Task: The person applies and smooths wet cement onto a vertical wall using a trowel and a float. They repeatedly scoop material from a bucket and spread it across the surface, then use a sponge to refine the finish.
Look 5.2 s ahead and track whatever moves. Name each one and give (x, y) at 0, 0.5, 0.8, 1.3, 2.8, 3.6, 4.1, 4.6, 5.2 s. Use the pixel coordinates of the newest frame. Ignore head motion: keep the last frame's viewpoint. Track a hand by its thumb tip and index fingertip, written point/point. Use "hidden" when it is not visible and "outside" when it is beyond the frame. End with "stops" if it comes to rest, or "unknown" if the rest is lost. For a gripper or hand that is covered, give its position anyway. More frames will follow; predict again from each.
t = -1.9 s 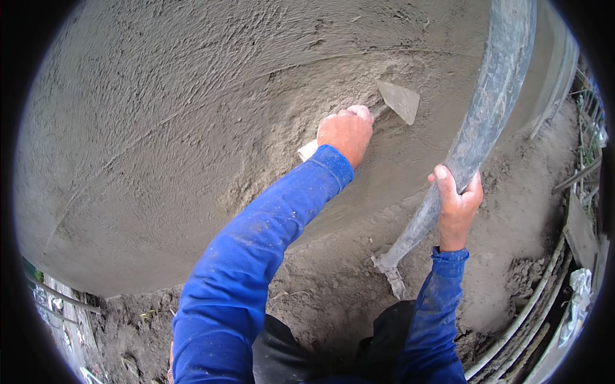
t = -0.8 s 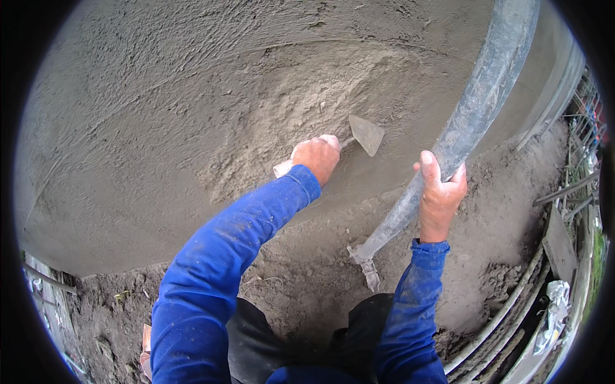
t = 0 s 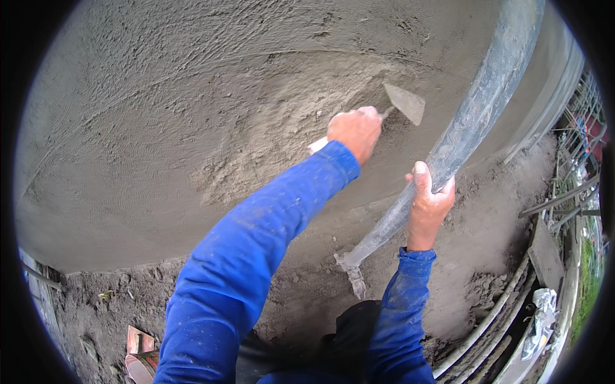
pointed steel trowel with orange handle: (399, 106) (381, 126) (345, 161) (212, 265) (301, 243) (370, 76) (357, 87) (380, 79) (332, 108)
long aluminium screed bar: (455, 144) (452, 154) (456, 150) (416, 200) (430, 185) (442, 157) (440, 159) (448, 152) (444, 153)
left hand: (369, 126)/(363, 124) (354, 141)/(346, 135) (318, 175)/(306, 167) (213, 277)/(206, 268) (286, 273)/(280, 264) (323, 90)/(317, 85) (308, 97)/(305, 93) (334, 94)/(326, 90) (283, 119)/(279, 114)
right hand: (419, 164)/(429, 161) (418, 166)/(428, 163) (423, 164)/(431, 161) (435, 158)/(436, 159) (434, 160)/(438, 163) (413, 161)/(426, 165) stops

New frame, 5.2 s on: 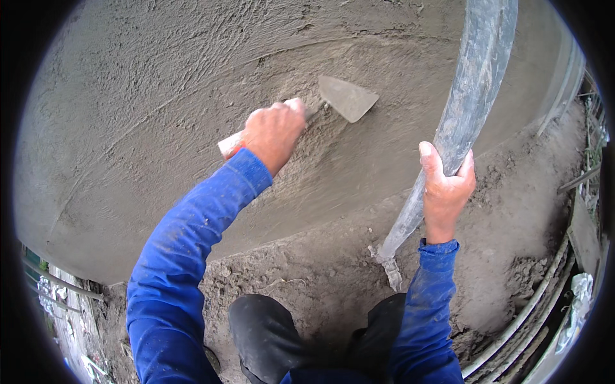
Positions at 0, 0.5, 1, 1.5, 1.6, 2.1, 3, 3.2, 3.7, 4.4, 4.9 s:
pointed steel trowel with orange handle: (337, 99) (341, 104) (288, 168) (288, 106) (281, 126) (237, 188) (296, 192) (345, 162) (257, 217) (261, 203) (260, 176)
long aluminium screed bar: (457, 130) (459, 132) (453, 133) (460, 125) (464, 128) (463, 130) (464, 137) (458, 134) (460, 140) (460, 149) (453, 162)
left hand: (291, 118)/(285, 114) (296, 128)/(288, 126) (247, 188)/(244, 183) (240, 138)/(236, 131) (235, 154)/(231, 147) (212, 210)/(205, 204) (265, 213)/(259, 209) (309, 183)/(306, 175) (232, 232)/(228, 226) (234, 217)/(228, 211) (224, 196)/(219, 192)
right hand: (422, 144)/(440, 142) (424, 140)/(443, 140) (422, 142)/(437, 139) (431, 139)/(442, 136) (434, 139)/(445, 138) (433, 137)/(445, 138) (433, 137)/(444, 137) (429, 137)/(441, 137) (430, 138)/(441, 137) (441, 137)/(448, 139) (445, 135)/(450, 136)

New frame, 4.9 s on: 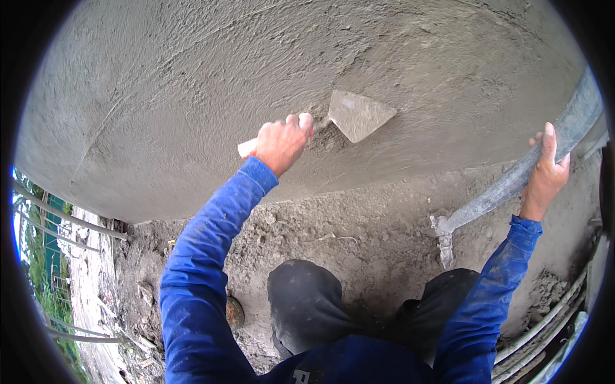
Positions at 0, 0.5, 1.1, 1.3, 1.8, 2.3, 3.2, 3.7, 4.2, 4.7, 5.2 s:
pointed steel trowel with orange handle: (348, 117) (270, 179) (334, 155) (301, 172) (250, 208) (253, 222) (498, 116) (497, 104) (425, 133) (529, 84) (536, 49)
long aluminium screed bar: (548, 154) (537, 158) (539, 162) (538, 164) (535, 173) (544, 164) (563, 144) (558, 144) (563, 143) (524, 73) (516, 49)
left hand: (301, 133)/(297, 127) (243, 192)/(239, 187) (299, 165)/(296, 158) (268, 182)/(267, 178) (251, 239)/(242, 233) (267, 255)/(263, 257) (466, 123)/(465, 113) (471, 107)/(470, 97) (391, 139)/(393, 124) (504, 82)/(500, 73) (515, 36)/(510, 27)
right hand: (549, 127)/(547, 129) (550, 128)/(547, 131) (554, 130)/(552, 131) (553, 131)/(552, 131) (561, 138)/(560, 130) unknown

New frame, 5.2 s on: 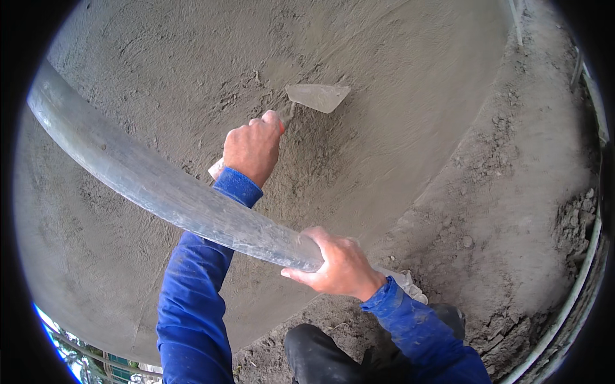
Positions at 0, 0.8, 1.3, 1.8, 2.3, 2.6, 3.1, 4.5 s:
pointed steel trowel with orange handle: (307, 98) (289, 120) (254, 183) (367, 147) (335, 130) (311, 144) (270, 159) (245, 239)
long aluminium screed bar: (221, 219) (219, 214) (223, 208) (230, 206) (238, 203) (237, 203) (240, 193) (333, 200)
left hand: (276, 127)/(265, 129) (248, 162)/(238, 163) (228, 226)/(226, 215) (352, 183)/(341, 189) (331, 164)/(323, 173) (305, 179)/(299, 189) (268, 218)/(269, 220) (252, 272)/(257, 271)
right hand: (290, 273)/(303, 234) (291, 273)/(306, 237) (292, 270)/(310, 228) (292, 268)/(307, 230) (292, 268)/(308, 229) (293, 268)/(310, 228) (296, 266)/(313, 227) (314, 244)/(334, 226)

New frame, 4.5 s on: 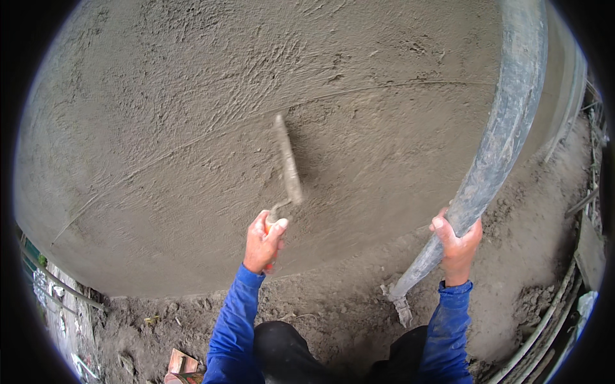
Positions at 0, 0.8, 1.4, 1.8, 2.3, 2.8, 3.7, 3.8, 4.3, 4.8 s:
pointed steel trowel with orange handle: (291, 180) (437, 173) (369, 185) (289, 205) (370, 146) (258, 200) (244, 221) (234, 237) (285, 266) (264, 238)
long aluminium screed bar: (478, 187) (477, 209) (479, 201) (482, 192) (484, 192) (482, 194) (479, 196) (478, 201) (465, 211) (465, 211)
left hand: (284, 224)/(279, 225) (421, 195)/(408, 197) (347, 217)/(335, 205) (282, 242)/(277, 237) (348, 179)/(335, 183) (248, 239)/(248, 234) (230, 254)/(230, 252) (230, 271)/(229, 268) (264, 279)/(257, 273) (235, 258)/(224, 242)
right hand: (436, 217)/(451, 209) (440, 229)/(458, 206) (445, 219)/(459, 202) (448, 211)/(460, 199) (446, 216)/(459, 199) (449, 211)/(461, 198) (454, 209)/(463, 198) (454, 211)/(462, 200) (443, 212)/(454, 199) (444, 209)/(453, 199)

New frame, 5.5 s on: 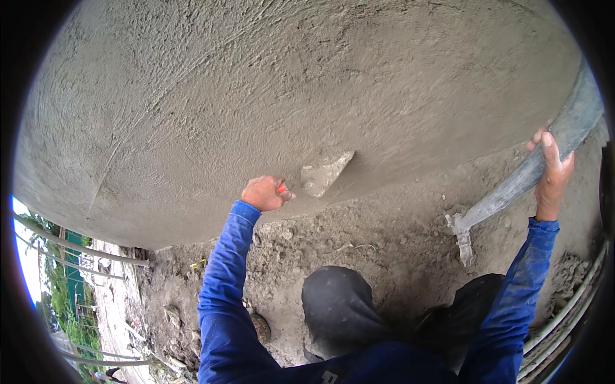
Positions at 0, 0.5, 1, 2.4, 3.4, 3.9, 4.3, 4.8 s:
pointed steel trowel with orange handle: (319, 178) (307, 154) (429, 167) (456, 136) (423, 177) (444, 153) (405, 163) (337, 190)
long aluminium screed bar: (560, 141) (557, 151) (559, 147) (563, 144) (568, 142) (576, 140) (576, 143) (565, 155)
left hand: (293, 197)/(281, 185) (293, 190)/(278, 179) (415, 181)/(404, 173) (444, 162)/(433, 158) (401, 196)/(395, 185) (425, 175)/(418, 165) (386, 186)/(379, 180) (328, 212)/(322, 210)
right hand: (546, 134)/(547, 124) (549, 135)/(550, 126) (543, 142)/(550, 125) (552, 144)/(557, 126) (555, 136)/(558, 126) (561, 145)/(562, 129) (567, 144)/(565, 129) (575, 138)/(570, 126)

